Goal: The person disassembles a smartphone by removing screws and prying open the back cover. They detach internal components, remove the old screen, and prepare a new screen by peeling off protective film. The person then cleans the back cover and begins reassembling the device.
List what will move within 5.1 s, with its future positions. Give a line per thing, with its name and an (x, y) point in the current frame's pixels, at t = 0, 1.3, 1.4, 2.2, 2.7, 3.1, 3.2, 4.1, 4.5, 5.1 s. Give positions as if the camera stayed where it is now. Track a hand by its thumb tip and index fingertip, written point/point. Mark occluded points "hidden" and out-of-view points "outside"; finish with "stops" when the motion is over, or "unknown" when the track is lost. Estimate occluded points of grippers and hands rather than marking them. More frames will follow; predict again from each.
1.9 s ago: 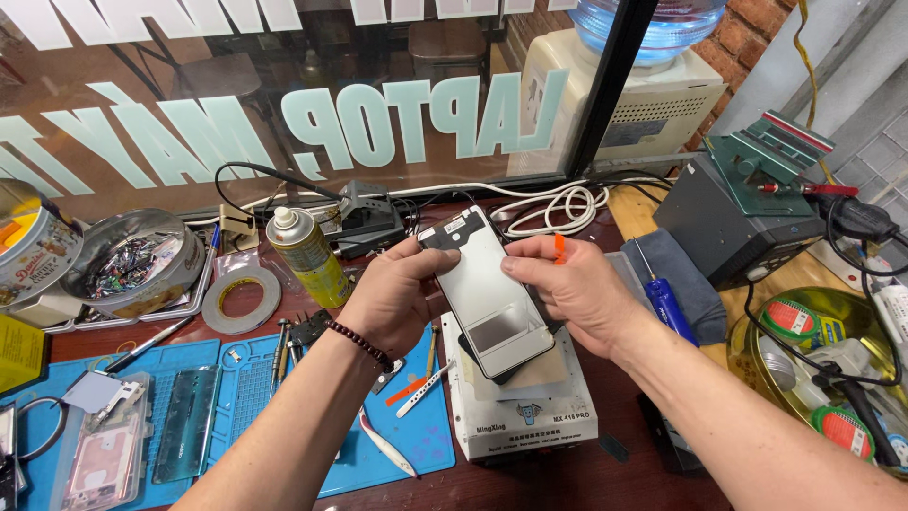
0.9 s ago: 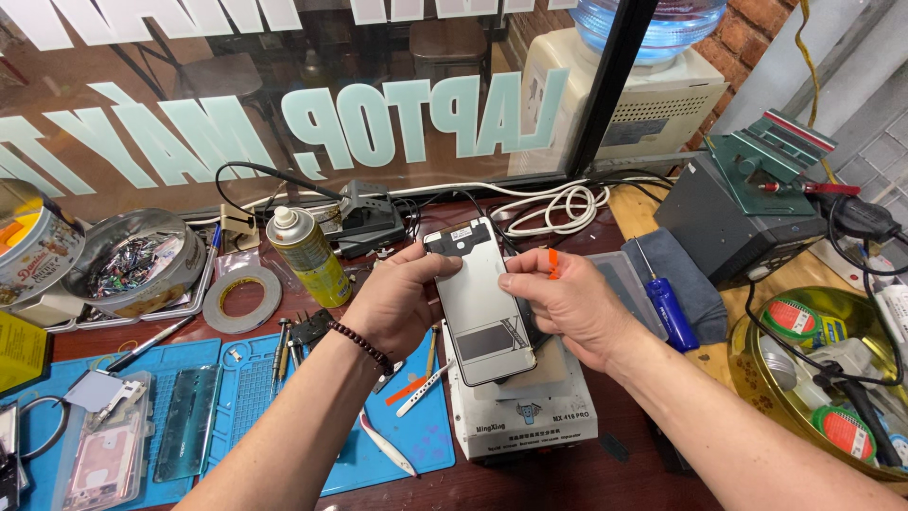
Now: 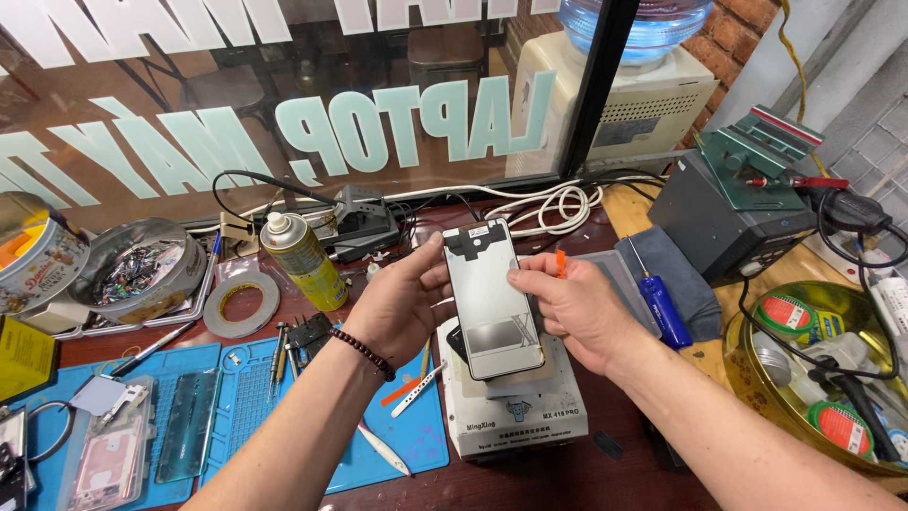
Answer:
white-backed phone screen panel: (492, 298) (359, 348) (288, 345) (230, 305) stops
small orange plastic tab: (560, 263) (386, 276) (381, 272) (375, 307) (399, 287) (472, 285) hidden hidden hidden hidden
crumpled white tissue: hidden (621, 341) (621, 341) (621, 341) (621, 341) (621, 341) (621, 341) (621, 341) (619, 345) (583, 292)
left hand: (438, 227)/(458, 251) (303, 334)/(321, 323) (226, 345)/(252, 336) (215, 315)/(212, 322) (307, 320)/(312, 299) (462, 305)/(462, 306) (455, 297)/(457, 298) (443, 289)/(437, 291) (445, 287)/(442, 287) (450, 312)/(447, 313)
right hand: (514, 275)/(507, 277) (361, 309)/(365, 284) (351, 286)/(359, 274) (369, 315)/(366, 321) (390, 295)/(392, 296) (468, 294)/(469, 293) (499, 299)/(495, 290) (649, 306)/(651, 307) (615, 342)/(626, 341) (591, 285)/(584, 282)

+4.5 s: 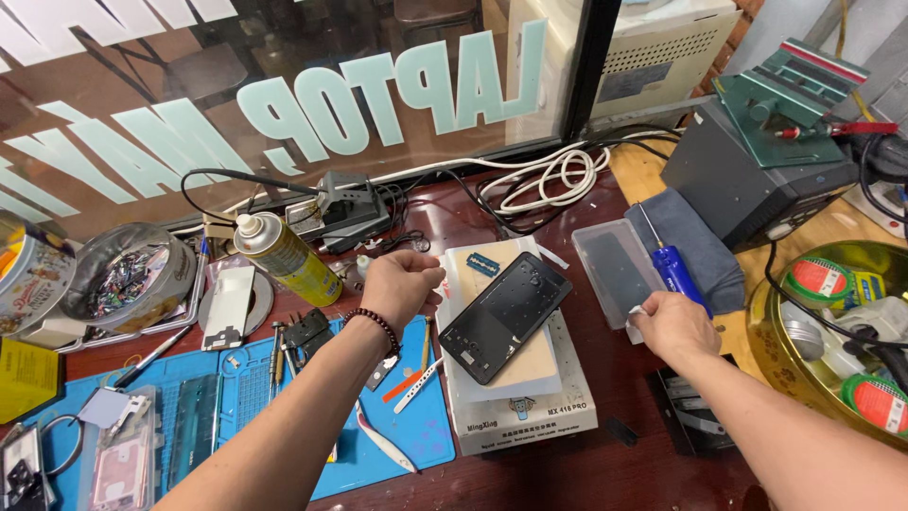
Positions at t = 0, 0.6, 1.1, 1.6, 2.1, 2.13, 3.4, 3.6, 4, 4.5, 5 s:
black phone body: (505, 317) (505, 317) (505, 317) (505, 317) (509, 321) (509, 321) (402, 244) (409, 242) (430, 259) (470, 283) (490, 302)
crumpled white tissue: (636, 319) (592, 270) (598, 278) (589, 280) (596, 299) (598, 304) hidden hidden hidden hidden (577, 273)
double-edged razor blade: (482, 264) (482, 264) (482, 264) (482, 264) (482, 264) (482, 264) (479, 256) (480, 256) (538, 213) hidden hidden
left hand: (441, 274)/(438, 274) (447, 301)/(445, 302) (443, 297)/(441, 300) (424, 297)/(423, 300) (486, 300)/(484, 292) (482, 299)/(477, 293) (374, 254)/(383, 251) (379, 251)/(388, 249) (403, 270)/(413, 272) (472, 305)/(475, 303) (499, 323)/(508, 331)
right hand: (631, 316)/(644, 313) (601, 261)/(593, 257) (603, 270)/(604, 269) (602, 263)/(598, 268) (605, 292)/(592, 278) (603, 293)/(587, 284) (487, 270)/(494, 256) (490, 272)/(499, 253) (546, 220)/(553, 218) (553, 240)/(548, 251) (547, 271)/(544, 270)

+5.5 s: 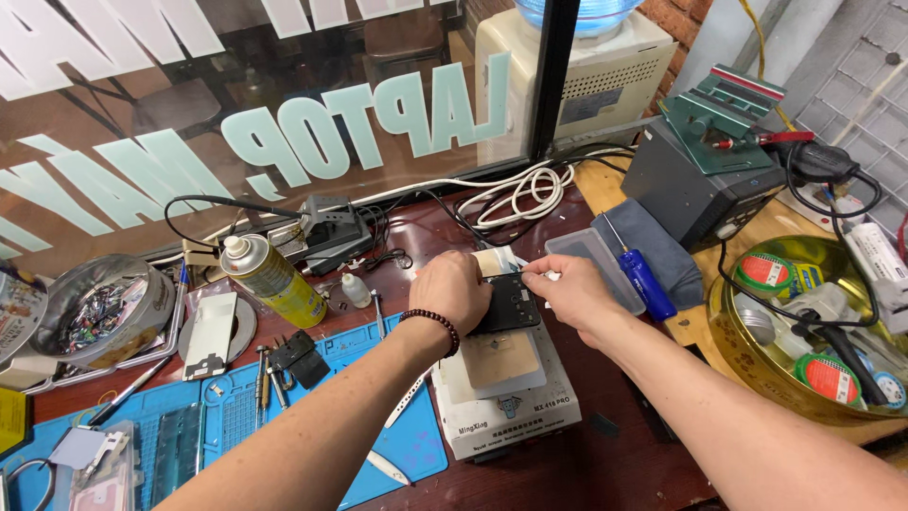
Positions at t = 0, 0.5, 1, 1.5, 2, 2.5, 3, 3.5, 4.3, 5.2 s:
crumpled white tissue: (550, 278) (551, 278) (553, 278) (573, 264) (468, 237) (372, 288) (437, 257) (453, 244) hidden hidden
blue rotary glue remover tool: (645, 284) (645, 284) (645, 284) (645, 284) (645, 284) (634, 268) (620, 263) (517, 322) (580, 375) (603, 363)
left hand: (479, 286)/(472, 284) (473, 271)/(468, 275) (428, 229)/(429, 242) (429, 248)/(424, 233) (472, 247)/(475, 254) (359, 238)/(374, 261) (455, 208)/(470, 209) (455, 205)/(469, 204) (481, 318)/(453, 270) (493, 344)/(456, 297)
right hand: (525, 278)/(523, 276) (525, 280)/(524, 278) (525, 280)/(523, 280) (566, 258)/(560, 247) (534, 230)/(525, 236) (630, 285)/(643, 253) (584, 246)/(582, 262) (496, 266)/(490, 286) (536, 333)/(534, 302) (550, 333)/(532, 297)

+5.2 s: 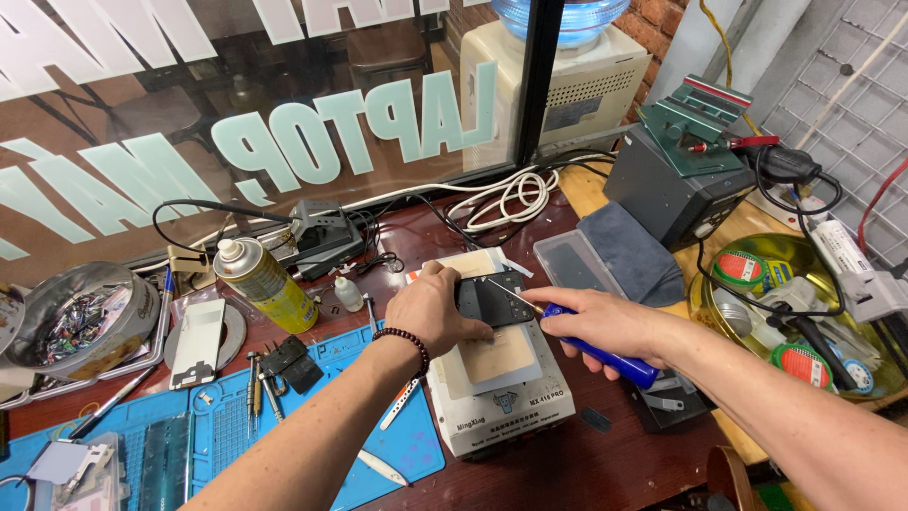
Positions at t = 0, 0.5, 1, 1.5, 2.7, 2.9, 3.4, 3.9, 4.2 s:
blue rotary glue remover tool: (600, 346) (599, 346) (592, 339) (606, 310) (600, 266) (602, 265) (597, 271) (607, 271) (614, 267)
left hand: (489, 340)/(452, 296) (488, 340)/(453, 293) (489, 339)/(454, 295) (486, 340)/(453, 297) (496, 324)/(474, 330) stops
right hand: (544, 327)/(525, 294) (538, 328)/(519, 296) (533, 324)/(510, 295) (547, 310)/(523, 286) (550, 286)/(523, 274) (553, 285)/(525, 273) (547, 289)/(520, 277) (555, 288)/(529, 275) (564, 285)/(536, 272)

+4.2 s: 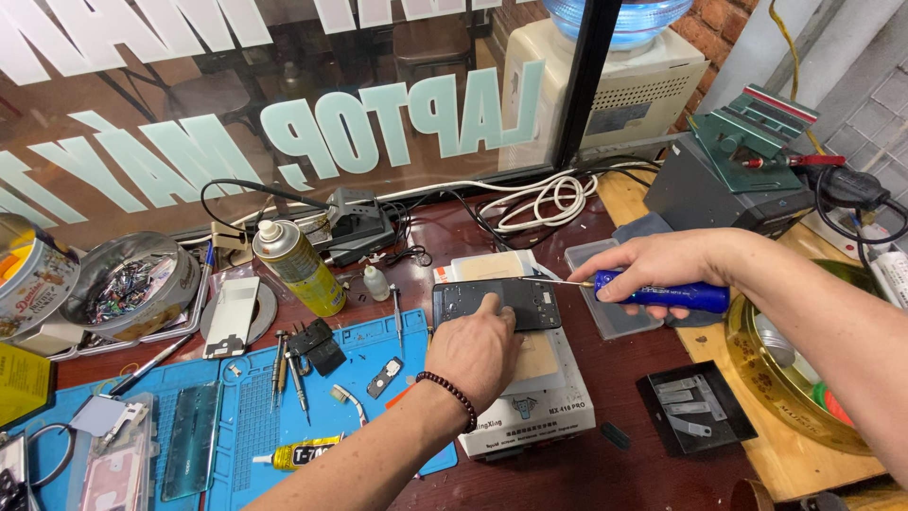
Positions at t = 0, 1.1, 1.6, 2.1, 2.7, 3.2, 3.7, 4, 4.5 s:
blue rotary glue remover tool: (661, 291) (605, 295) (571, 292) (564, 298) (560, 296) (602, 301) (632, 309) (651, 305) (643, 305)
right hand: (598, 300)/(569, 283) (552, 306)/(524, 289) (518, 307)/(495, 290) (513, 309)/(489, 291) (512, 309)/(486, 291) (545, 309)/(523, 292) (572, 314)/(548, 294) (586, 312)/(561, 290) (583, 312)/(559, 289)

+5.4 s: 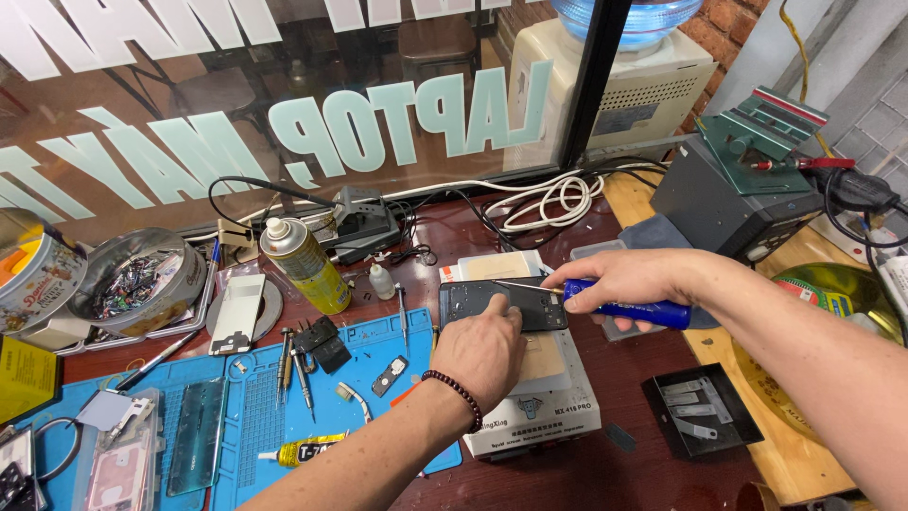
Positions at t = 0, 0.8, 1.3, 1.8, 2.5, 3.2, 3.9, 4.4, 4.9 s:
blue rotary glue remover tool: (627, 304) (596, 298) (581, 290) (570, 288) (677, 311) (658, 310) (645, 307) (666, 305) (680, 309)
right hand: (566, 310)/(544, 290) (539, 309)/(518, 292) (529, 305)/(503, 288) (517, 305)/(493, 285) (612, 311)/(584, 291) (593, 311)/(567, 293) (584, 309)/(559, 291) (602, 308)/(576, 290) (617, 309)/(590, 292)

